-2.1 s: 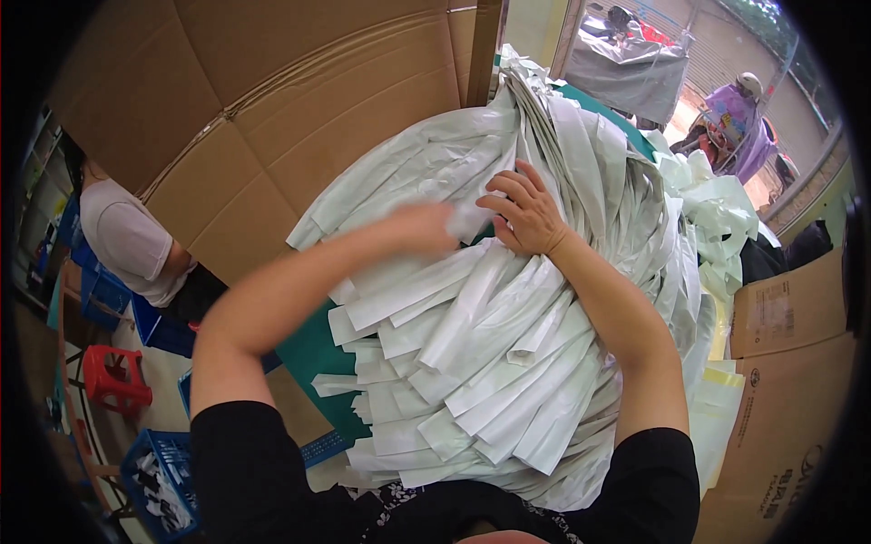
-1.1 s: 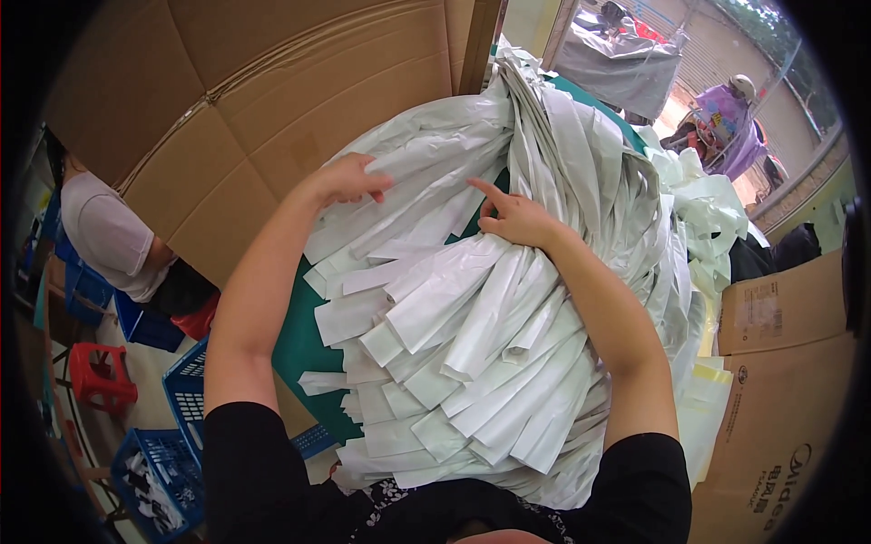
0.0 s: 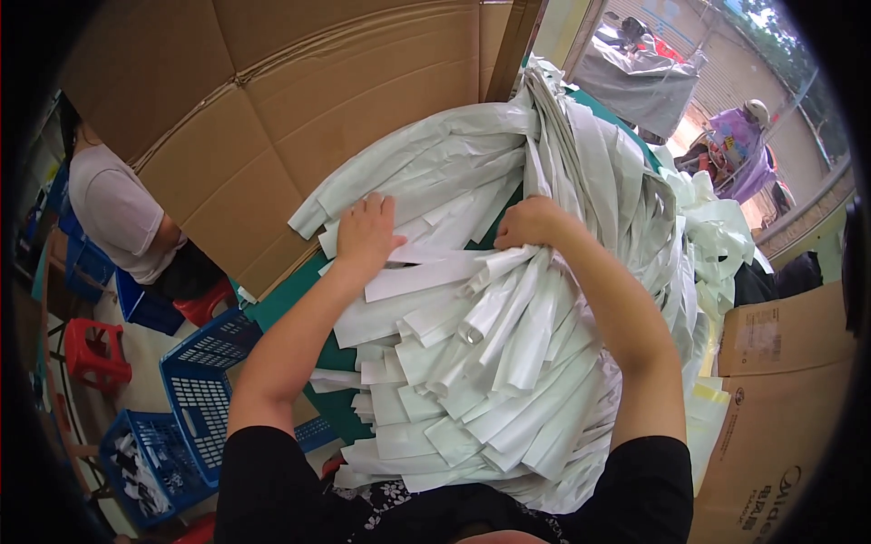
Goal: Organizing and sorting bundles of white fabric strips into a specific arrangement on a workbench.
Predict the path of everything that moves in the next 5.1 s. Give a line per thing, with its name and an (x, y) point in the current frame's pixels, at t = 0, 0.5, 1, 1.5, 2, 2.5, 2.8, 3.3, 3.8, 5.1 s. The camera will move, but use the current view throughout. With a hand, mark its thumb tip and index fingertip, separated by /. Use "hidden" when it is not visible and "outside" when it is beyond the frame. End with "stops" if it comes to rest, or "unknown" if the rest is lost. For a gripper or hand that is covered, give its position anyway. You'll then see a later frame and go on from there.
bundle of white fabric strips: (501, 272) (503, 272) (508, 274) (506, 272) (507, 272) (508, 273) (512, 274) (508, 269) (515, 274) (520, 272)
left hand: (408, 226)/(394, 201) (405, 176)/(393, 157) (446, 221)/(435, 206) (444, 217)/(437, 205) (451, 207)/(438, 192) (397, 175)/(395, 162) (446, 241)/(444, 238) (481, 239)/(480, 231) (431, 214)/(427, 193) (433, 147)/(421, 131)
right hand: (500, 252)/(501, 232) (503, 234)/(503, 234) (502, 224)/(484, 195) (507, 223)/(486, 179) (494, 227)/(509, 234) (492, 228)/(488, 167) (498, 228)/(488, 181) (501, 211)/(491, 207) (522, 239)/(535, 248) (521, 235)/(527, 238)

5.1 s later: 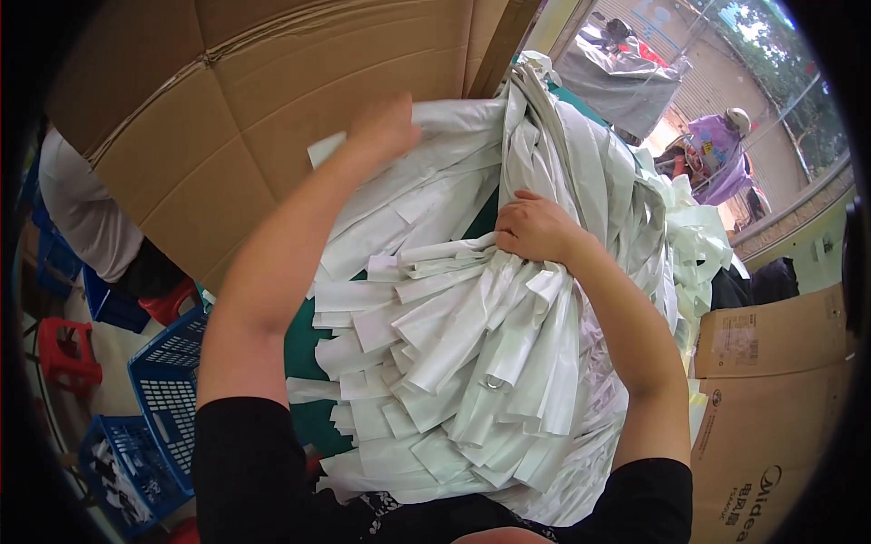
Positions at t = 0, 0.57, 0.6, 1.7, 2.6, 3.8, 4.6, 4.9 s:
left hand: (412, 139)/(400, 122) (433, 164)/(418, 170) (441, 180)/(425, 182) (486, 241)/(479, 226) (418, 186)/(402, 172) (477, 237)/(459, 224) (449, 254)/(445, 244) (445, 224)/(439, 209)
right hand: (504, 237)/(508, 239) (507, 237)/(516, 241) (508, 237)/(517, 241) (506, 203)/(490, 178) (518, 223)/(512, 223) (509, 201)/(488, 174) (504, 238)/(476, 201) (510, 229)/(498, 221)

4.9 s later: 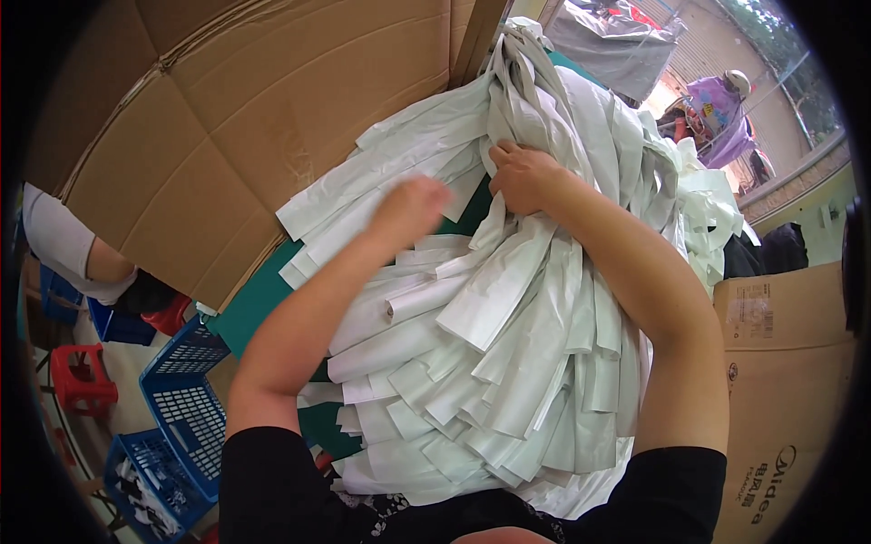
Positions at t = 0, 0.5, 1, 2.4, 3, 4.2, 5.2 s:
left hand: (442, 202)/(435, 186) (367, 174)/(351, 169) (383, 158)/(378, 151) (482, 214)/(467, 213) (434, 191)/(414, 190) (370, 202)/(360, 193) (449, 215)/(438, 221)
right hand: (513, 202)/(500, 195) (511, 189)/(494, 180) (510, 183)/(472, 137) (493, 163)/(470, 158) (483, 164)/(466, 151) (484, 185)/(488, 186) (494, 189)/(470, 170)

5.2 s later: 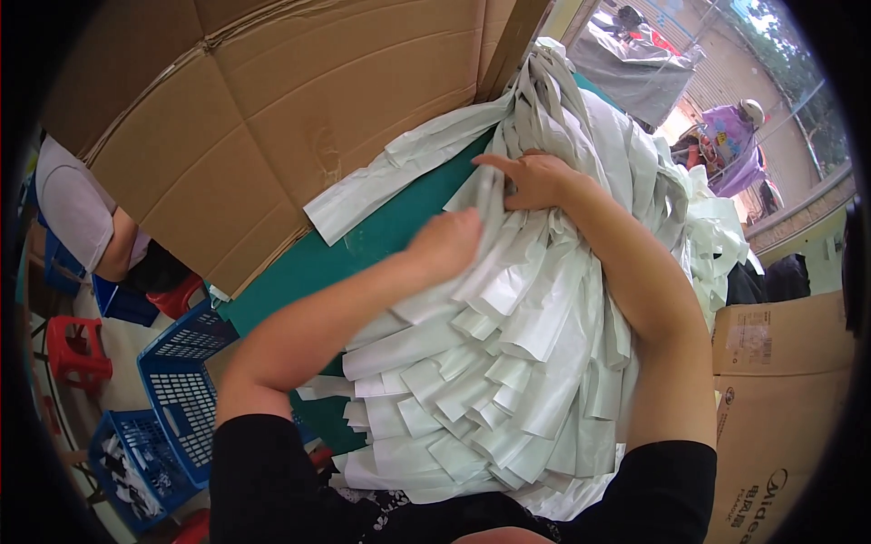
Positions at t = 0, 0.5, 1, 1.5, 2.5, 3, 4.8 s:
bundle of white fabric strips: (517, 261) (511, 261) (514, 263) (520, 261) (498, 265) (487, 264) hidden
bundle of long white fabric strips: (663, 238) (663, 238) (663, 238) (663, 238) (663, 238) (663, 238) (565, 452)
left hand: (468, 225)/(456, 230) (391, 194)/(385, 189) (459, 187)/(444, 173) (462, 137)/(444, 122) (441, 116)/(430, 107) (434, 216)/(406, 225) unknown
right hand: (512, 203)/(490, 183) (508, 205)/(490, 186) (514, 204)/(483, 185) (512, 204)/(485, 184) (501, 204)/(474, 184) (493, 203)/(468, 184) (624, 451)/(632, 453)

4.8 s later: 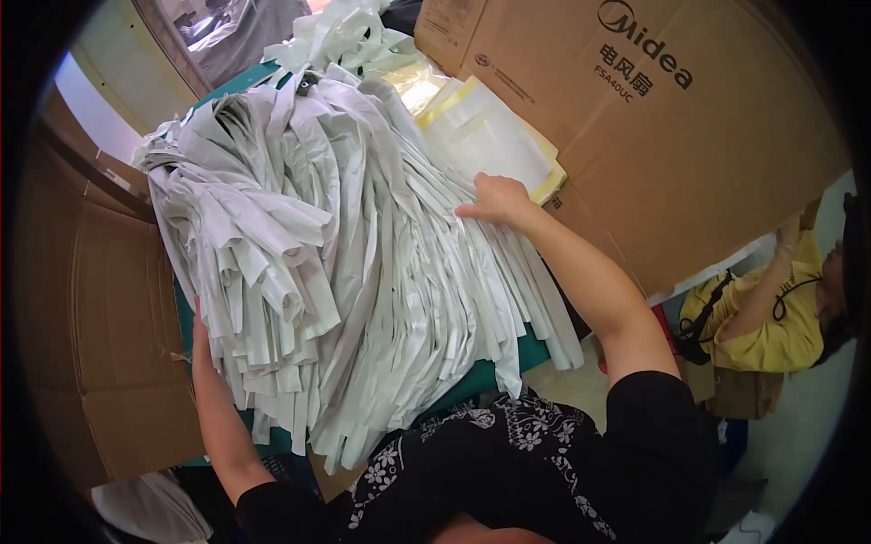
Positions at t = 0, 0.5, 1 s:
right hand: (463, 207)/(483, 195) (409, 206)/(410, 198) (392, 179)/(405, 198)

